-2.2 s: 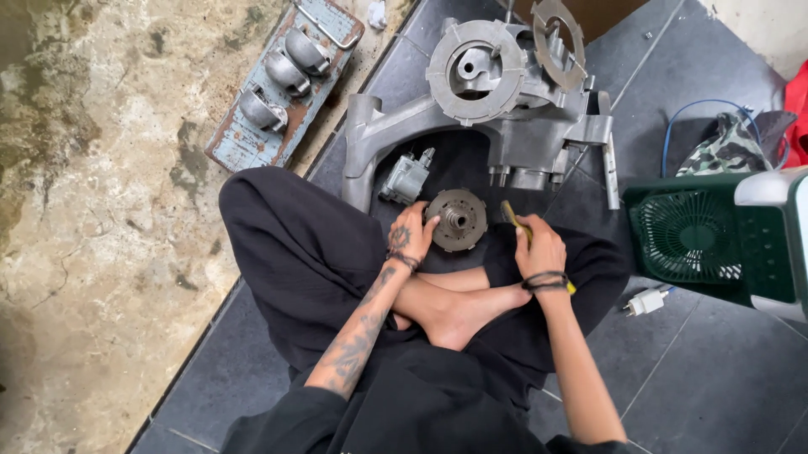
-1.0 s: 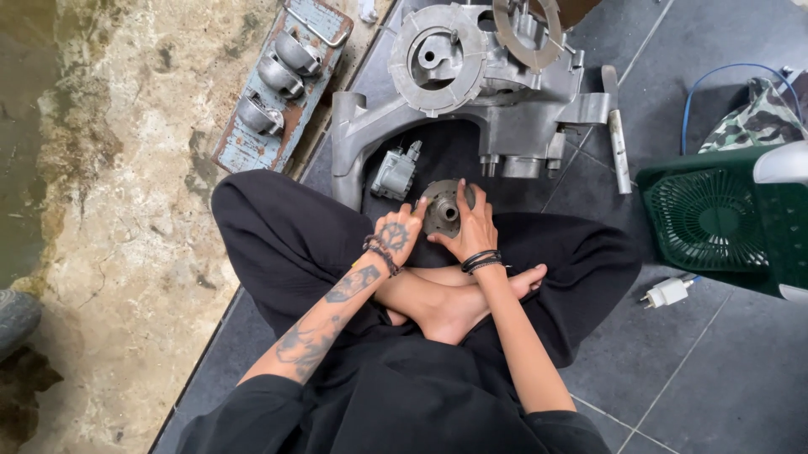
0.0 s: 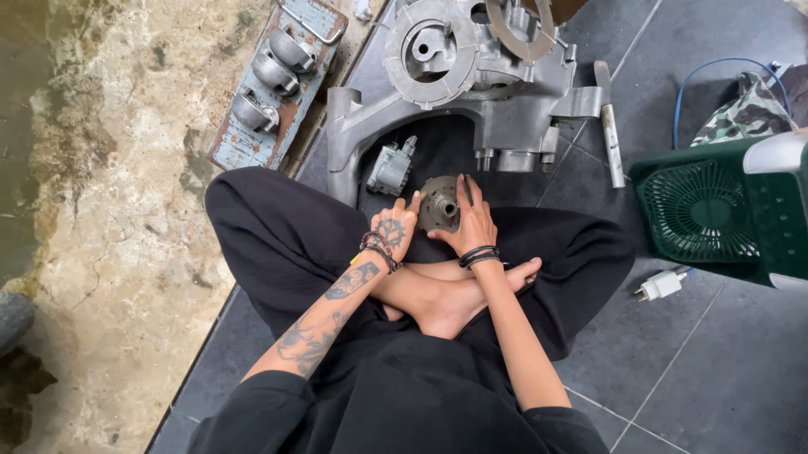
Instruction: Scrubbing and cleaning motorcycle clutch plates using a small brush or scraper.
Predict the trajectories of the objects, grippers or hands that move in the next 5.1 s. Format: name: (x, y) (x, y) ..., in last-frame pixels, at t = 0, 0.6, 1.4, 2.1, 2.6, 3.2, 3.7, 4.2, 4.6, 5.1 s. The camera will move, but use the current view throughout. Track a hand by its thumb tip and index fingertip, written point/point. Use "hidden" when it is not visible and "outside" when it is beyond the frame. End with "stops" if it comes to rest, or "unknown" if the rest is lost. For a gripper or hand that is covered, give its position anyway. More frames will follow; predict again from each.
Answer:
yellow-handled wire brush: (393, 226) (407, 226) (476, 216) (480, 211) (477, 225) (477, 208) (495, 207) (496, 228) (492, 234) (508, 213)
left hand: (407, 218)/(415, 193) (413, 227)/(414, 202) (432, 227)/(418, 197) (436, 229)/(421, 201) (436, 225)/(419, 200) (435, 227)/(420, 202) (431, 224)/(413, 202) (421, 206)/(417, 201) (417, 206)/(414, 202) (430, 218)/(412, 200)
right hand: (432, 234)/(460, 177) (433, 237)/(463, 180) (474, 220)/(468, 212) (480, 216)/(473, 204) (477, 230)/(468, 214) (477, 211)/(468, 201) (494, 210)/(488, 199) (488, 232)/(490, 228) (490, 236)/(491, 233) (497, 219)/(498, 215)

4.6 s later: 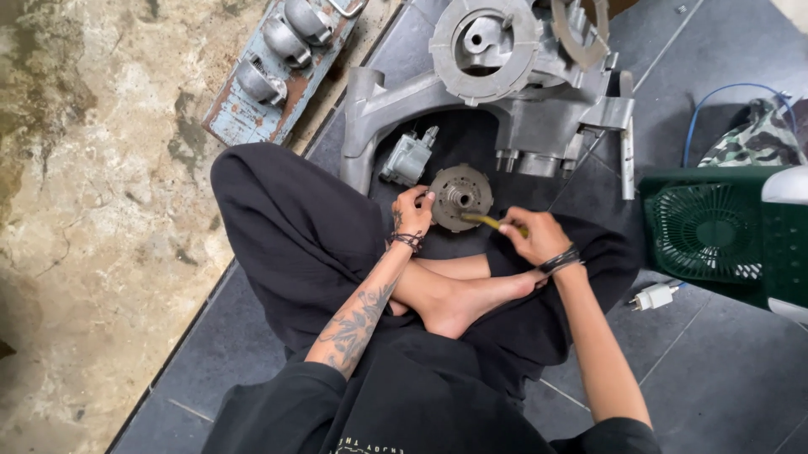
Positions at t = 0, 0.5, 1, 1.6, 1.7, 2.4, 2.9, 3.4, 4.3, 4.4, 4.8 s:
yellow-handled wire brush: (508, 228) (526, 209) (510, 215) (515, 205) (522, 201) (513, 208) (502, 216) (507, 215) (527, 202) (503, 220) (534, 213)
left hand: (431, 194)/(426, 189) (444, 207)/(425, 187) (444, 206)/(427, 185) (441, 201)/(426, 182) (440, 204)/(426, 185) (441, 203)/(426, 183) (442, 204)/(425, 184) (441, 203)/(427, 184) (442, 201)/(427, 181) (442, 200)/(428, 181) (450, 216)/(434, 202)
right hand: (506, 230)/(506, 227) (514, 214)/(514, 210) (480, 225)/(494, 224) (486, 213)/(501, 211) (494, 206)/(508, 205) (484, 215)/(499, 213) (476, 225)/(487, 221) (479, 222)/(492, 222) (498, 202)/(509, 205) (478, 226)/(488, 226) (511, 210)/(520, 207)

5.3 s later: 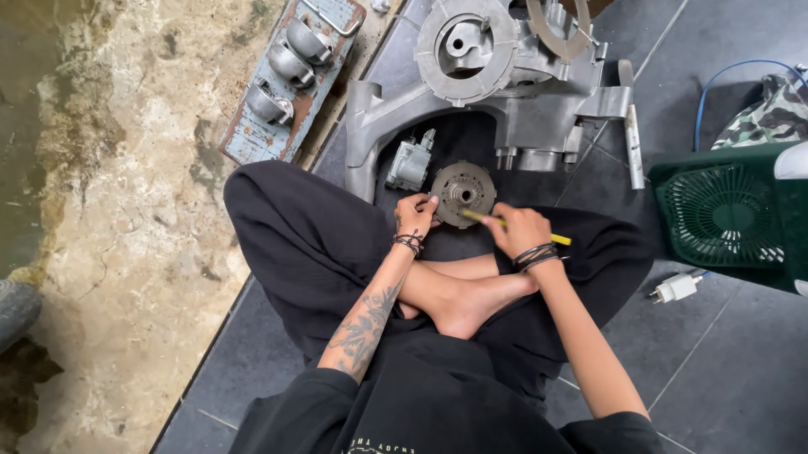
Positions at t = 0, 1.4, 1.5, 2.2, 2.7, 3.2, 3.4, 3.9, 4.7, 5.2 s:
yellow-handled wire brush: (515, 228) (532, 226) (510, 237) (488, 235) (466, 233) (459, 240) (463, 235) (485, 240) (502, 230) (533, 222)
left hand: (435, 198)/(433, 199) (433, 201)/(432, 202) (436, 201)/(433, 202) (436, 203)/(437, 200) (438, 207)/(437, 201) (437, 207)/(436, 201) (439, 208)/(439, 203) (440, 204)/(440, 195) (448, 207)/(442, 202) (447, 207)/(439, 199)
right hand: (488, 222)/(499, 221) (504, 212)/(517, 214) (483, 230)/(495, 228) (479, 234)/(476, 210) (460, 233)/(453, 216) (453, 242)/(451, 226) (458, 234)/(456, 220) (471, 237)/(465, 228) (488, 236)/(478, 232) (515, 224)/(511, 218)

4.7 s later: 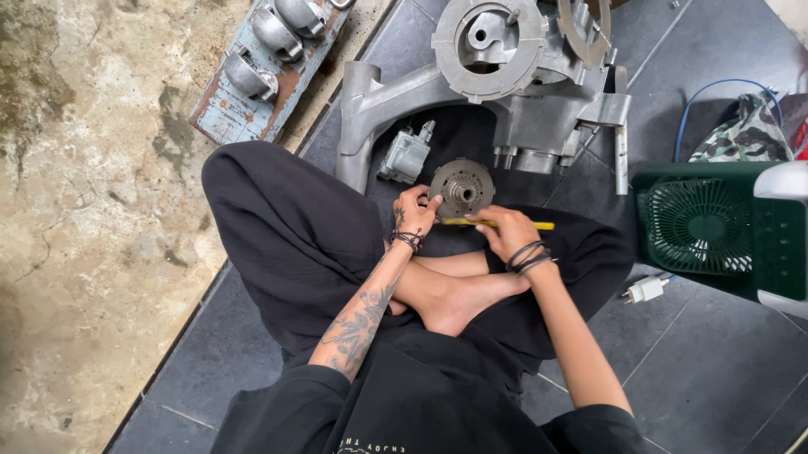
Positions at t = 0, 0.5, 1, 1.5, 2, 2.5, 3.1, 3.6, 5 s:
yellow-handled wire brush: (495, 223) (524, 216) (533, 207) (532, 203) (495, 200) (501, 223) (534, 229) (537, 228) (511, 255)
steel clutch plate with inner teeth: (461, 190) (458, 190) (457, 190) (456, 185) (456, 187) (455, 185) (460, 190) (459, 187) (465, 250)
left hand: (439, 198)/(432, 192) (438, 198)/(430, 189) (439, 198)/(430, 190) (433, 197)/(424, 186) (448, 207)/(430, 157) (449, 207)/(431, 155) (467, 231)/(487, 170) (470, 168)/(496, 148) (446, 279)/(472, 210)
right hand: (480, 229)/(471, 224) (506, 218)/(502, 212) (515, 212)/(508, 207) (525, 203)/(518, 186) (491, 197)/(480, 188) (493, 218)/(480, 208) (533, 232)/(536, 214) (536, 233)/(537, 219) (496, 240)/(490, 242)

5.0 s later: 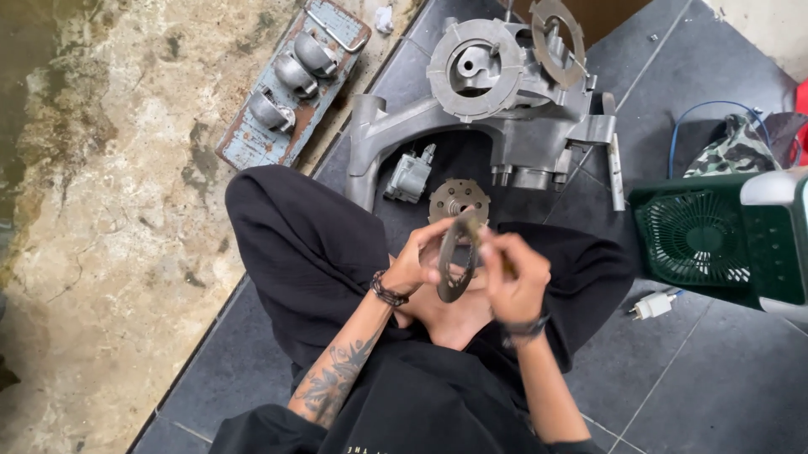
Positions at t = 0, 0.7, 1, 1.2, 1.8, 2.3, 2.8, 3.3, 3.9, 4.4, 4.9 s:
yellow-handled wire brush: (500, 259) (490, 265) (491, 257) (485, 270) (482, 279) (491, 268) (468, 297) (478, 297) (480, 304) (474, 316) (497, 304)
steel clutch plate with inner teeth: (458, 256) (450, 261) (453, 263) (450, 261) (446, 256) (453, 261) (419, 229) (442, 246) (443, 246) (430, 236) (448, 253)
left hand: (439, 281)/(467, 221) (434, 296)/(463, 227) (442, 306)/(464, 233) (440, 297)/(462, 227) (425, 291)/(465, 223) (435, 295)/(469, 237) (401, 258)/(427, 180) (433, 282)/(443, 193) (442, 277)/(443, 193) (411, 263)/(431, 180) (421, 309)/(444, 187)
right hand: (485, 244)/(480, 246) (479, 256)/(474, 255) (485, 250)/(478, 242) (477, 263)/(473, 256) (466, 268)/(463, 262) (479, 261)/(475, 266) (453, 288)/(449, 284) (467, 300)/(463, 287) (471, 305)/(465, 295) (460, 310)/(457, 304) (498, 288)/(477, 270)

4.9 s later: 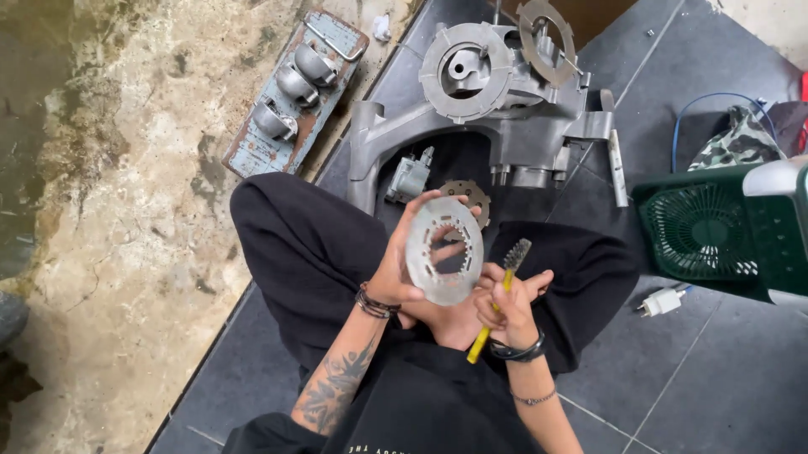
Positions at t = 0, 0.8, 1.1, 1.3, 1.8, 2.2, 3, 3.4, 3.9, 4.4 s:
yellow-handled wire brush: (499, 301) (521, 278) (507, 278) (502, 273) (521, 227) (503, 243) (508, 252) (504, 241) (495, 231) (498, 234)
steel clutch plate with inner teeth: (444, 251) (442, 289) (436, 273) (452, 279) (444, 228) (444, 218) (454, 213) stops
left hand: (418, 307)/(440, 186) (393, 345)/(467, 241) (413, 338)/(449, 207) (439, 348)/(462, 220) (413, 258)/(438, 223) (417, 200)/(442, 202) (445, 232)/(423, 202) (467, 235)/(432, 191) (472, 234)/(442, 185) (471, 233)/(442, 184)
right hand: (499, 286)/(478, 268) (491, 270)/(484, 244) (505, 268)/(498, 261) (493, 262)/(490, 261) (529, 221)/(522, 212) (503, 230)/(503, 223) (507, 235)/(508, 218) (501, 234)/(509, 208) (484, 223)/(479, 201) (490, 230)/(479, 210)

